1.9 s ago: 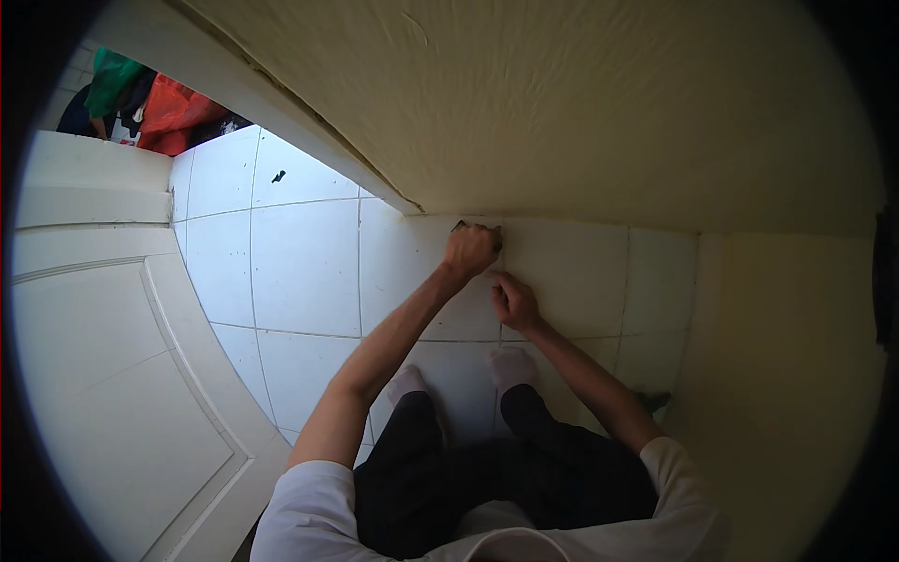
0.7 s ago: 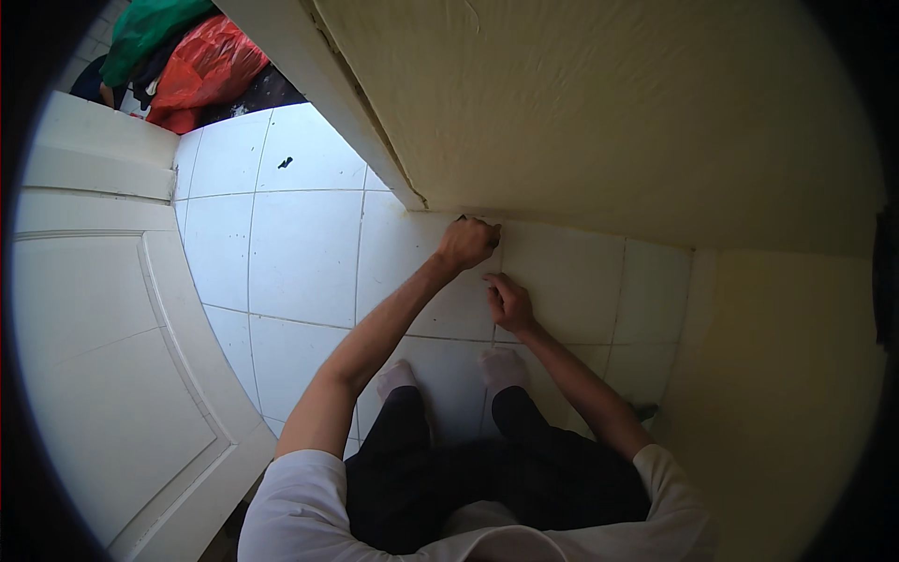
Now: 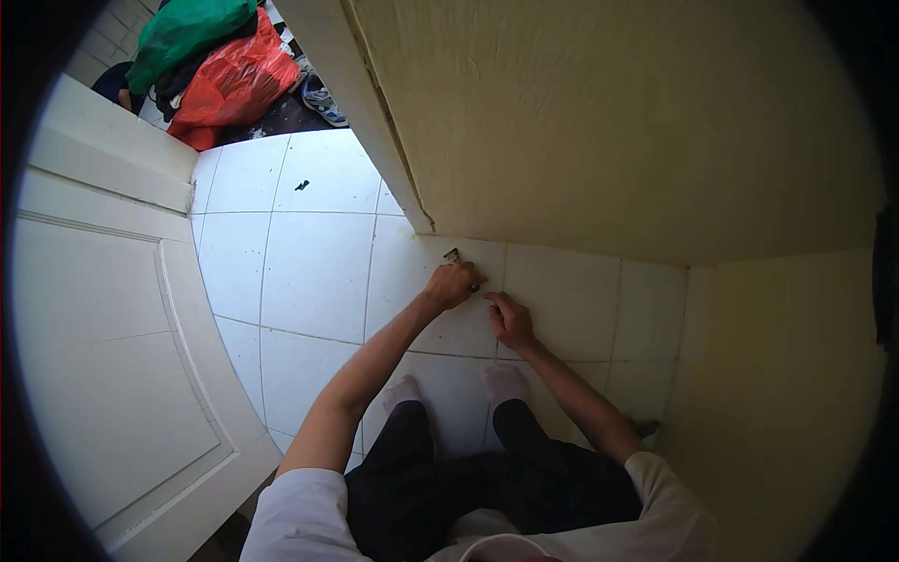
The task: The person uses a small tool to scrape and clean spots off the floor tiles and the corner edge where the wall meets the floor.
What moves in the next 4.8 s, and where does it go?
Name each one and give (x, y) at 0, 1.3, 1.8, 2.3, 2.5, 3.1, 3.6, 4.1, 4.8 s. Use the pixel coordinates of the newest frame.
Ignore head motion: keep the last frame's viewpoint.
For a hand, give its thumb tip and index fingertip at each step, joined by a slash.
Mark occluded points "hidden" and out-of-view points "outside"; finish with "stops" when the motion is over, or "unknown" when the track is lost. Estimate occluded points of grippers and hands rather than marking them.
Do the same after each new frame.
small metal scraper: (457, 261) (455, 265) (454, 267) (453, 270) (450, 270) (452, 270) (455, 273) (468, 294) (478, 288)
left hand: (473, 287)/(481, 282) (475, 286)/(467, 287) (465, 295)/(469, 291) (460, 298)/(465, 294) (464, 294)/(464, 294) (467, 294)/(463, 294) (467, 301)/(468, 297) (483, 324)/(495, 288) (480, 319)/(505, 282)

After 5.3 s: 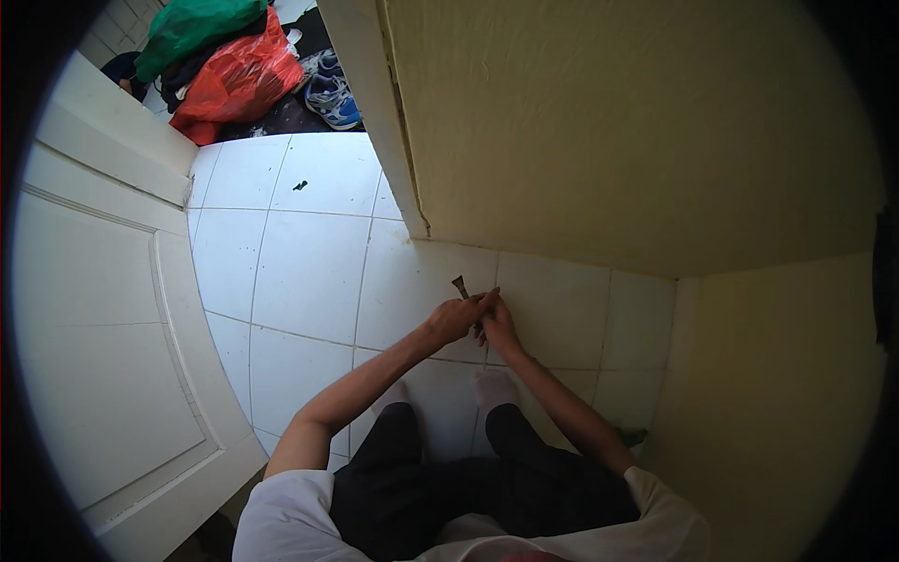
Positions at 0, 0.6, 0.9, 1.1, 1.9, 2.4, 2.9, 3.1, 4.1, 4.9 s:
small metal scraper: (465, 294) (489, 281) (514, 274) (511, 265) (466, 257) (460, 258) (460, 259) (460, 254) (441, 264) (448, 257)
left hand: (472, 317)/(495, 285) (462, 302)/(472, 273) (464, 352)/(483, 338) (468, 357)/(486, 344) (475, 351)/(487, 342) stops
right hand: (478, 310)/(477, 299) (494, 296)/(497, 274) (522, 284)/(519, 270) (515, 271)/(511, 258) (474, 267)/(474, 261) (460, 266)/(458, 260) (464, 265)/(460, 256) (466, 262)/(461, 253) (447, 276)/(442, 260) (454, 264)/(457, 260)

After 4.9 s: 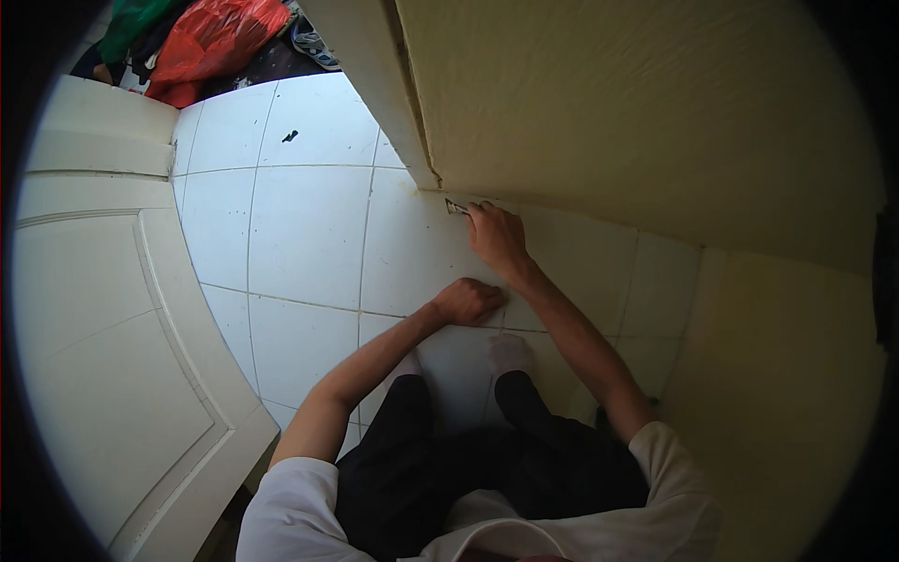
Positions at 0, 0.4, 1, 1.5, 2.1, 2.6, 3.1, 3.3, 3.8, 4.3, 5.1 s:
small metal scraper: (462, 209) (466, 199) (465, 201) (489, 213) (478, 210) (470, 210) (477, 209) (479, 213) (493, 246) (505, 265) (498, 259)
left hand: (488, 310)/(496, 302) (488, 310)/(492, 302) (488, 310)/(495, 301) (487, 311)/(493, 302) (485, 310)/(491, 302) (485, 310)/(489, 303) (488, 309)/(495, 301) (485, 311)/(492, 303) (489, 307)/(492, 300) (494, 272)/(503, 252) (484, 251)/(482, 255)
right hand: (469, 217)/(473, 213) (474, 210)/(478, 202) (469, 212)/(472, 202) (492, 218)/(500, 219) (476, 210)/(483, 223) (471, 209)/(480, 226) (476, 212)/(485, 227) (473, 220)/(484, 233) (497, 262)/(504, 255) (514, 274)/(511, 264) (510, 267)/(508, 270)

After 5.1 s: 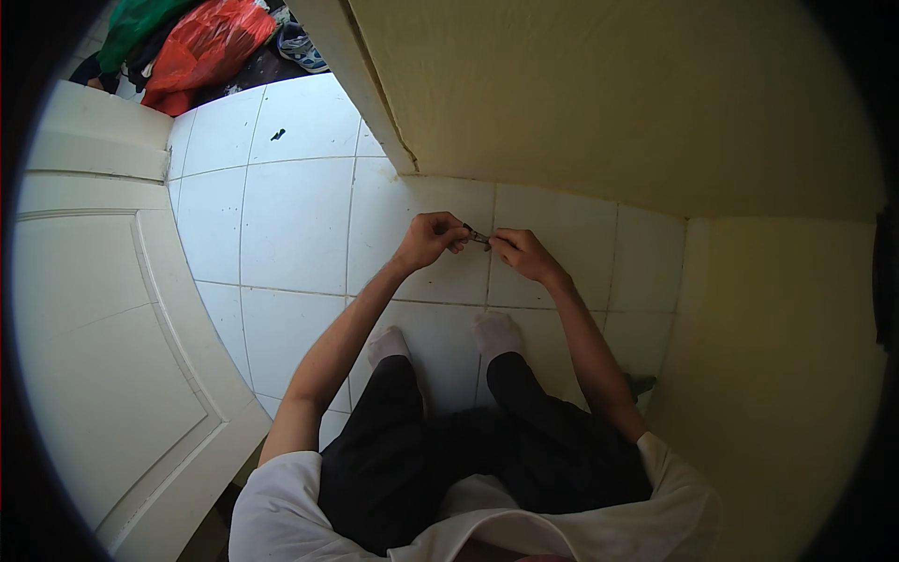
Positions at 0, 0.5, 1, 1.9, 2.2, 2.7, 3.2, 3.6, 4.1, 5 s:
small metal scraper: (479, 237) (479, 228) (507, 212) (504, 203) (503, 197) (505, 196) (503, 199) (505, 196) (516, 195) (499, 188)
left hand: (465, 230)/(464, 235) (461, 228)/(462, 227) (444, 234)/(448, 230) (447, 236)/(453, 233) stops
right hand: (491, 244)/(490, 248) (491, 239)/(488, 235) (520, 223)/(513, 209) (512, 209)/(508, 199) (510, 214)/(508, 205) (511, 208)/(509, 200) (508, 209)/(508, 208) (509, 208)/(509, 199) (522, 203)/(523, 199) (499, 194)/(513, 200)

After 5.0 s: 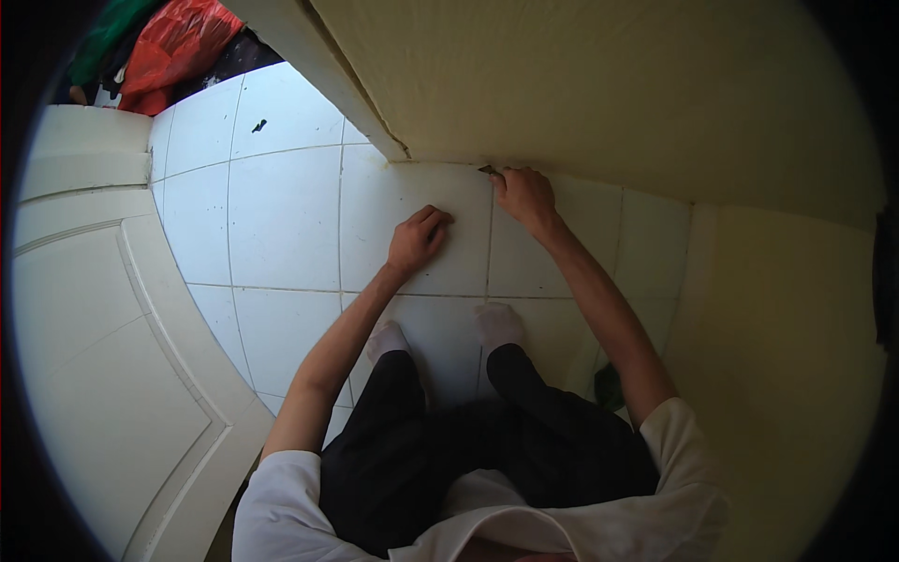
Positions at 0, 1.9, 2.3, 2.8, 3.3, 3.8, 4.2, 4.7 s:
small metal scraper: (493, 173) (496, 182) (437, 168) (423, 170) (501, 177) stops
right hand: (494, 180)/(508, 185) (487, 185)/(499, 197) (439, 174)/(457, 184) (425, 177)/(447, 183) (496, 183)/(514, 193) (494, 184)/(513, 194) (492, 179)/(515, 187) (501, 180)/(518, 191)

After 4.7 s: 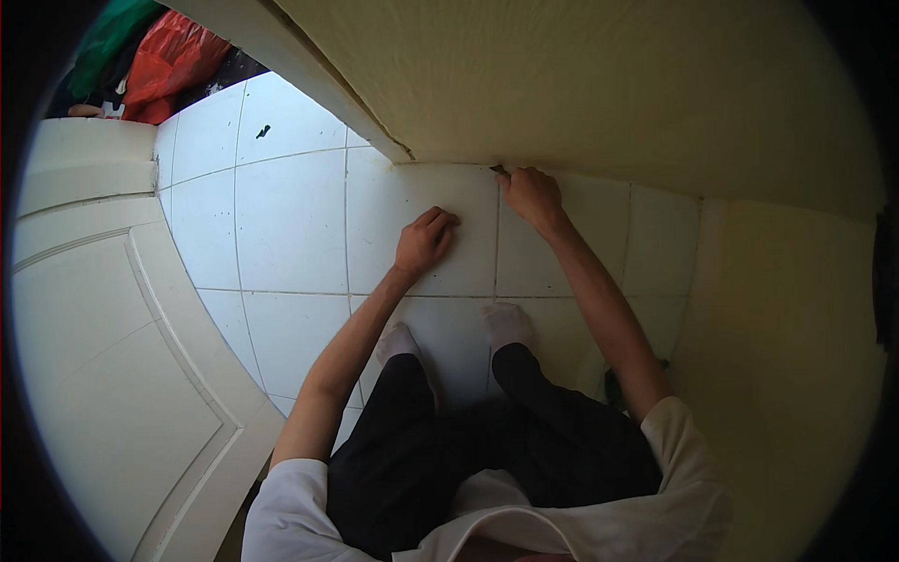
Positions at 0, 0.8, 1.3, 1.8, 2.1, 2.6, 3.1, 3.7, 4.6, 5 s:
small metal scraper: (501, 171) (435, 180) (430, 176) (437, 174) (425, 181) (425, 181) (436, 171) (431, 181) (448, 172) (454, 172)
right hand: (501, 179)/(519, 189) (433, 188)/(450, 198) (423, 188)/(436, 198) (427, 184)/(444, 196) (421, 189)/(438, 200) (417, 188)/(436, 198) (421, 178)/(443, 200) (424, 184)/(444, 201) (440, 176)/(460, 194) (445, 172)/(465, 192)

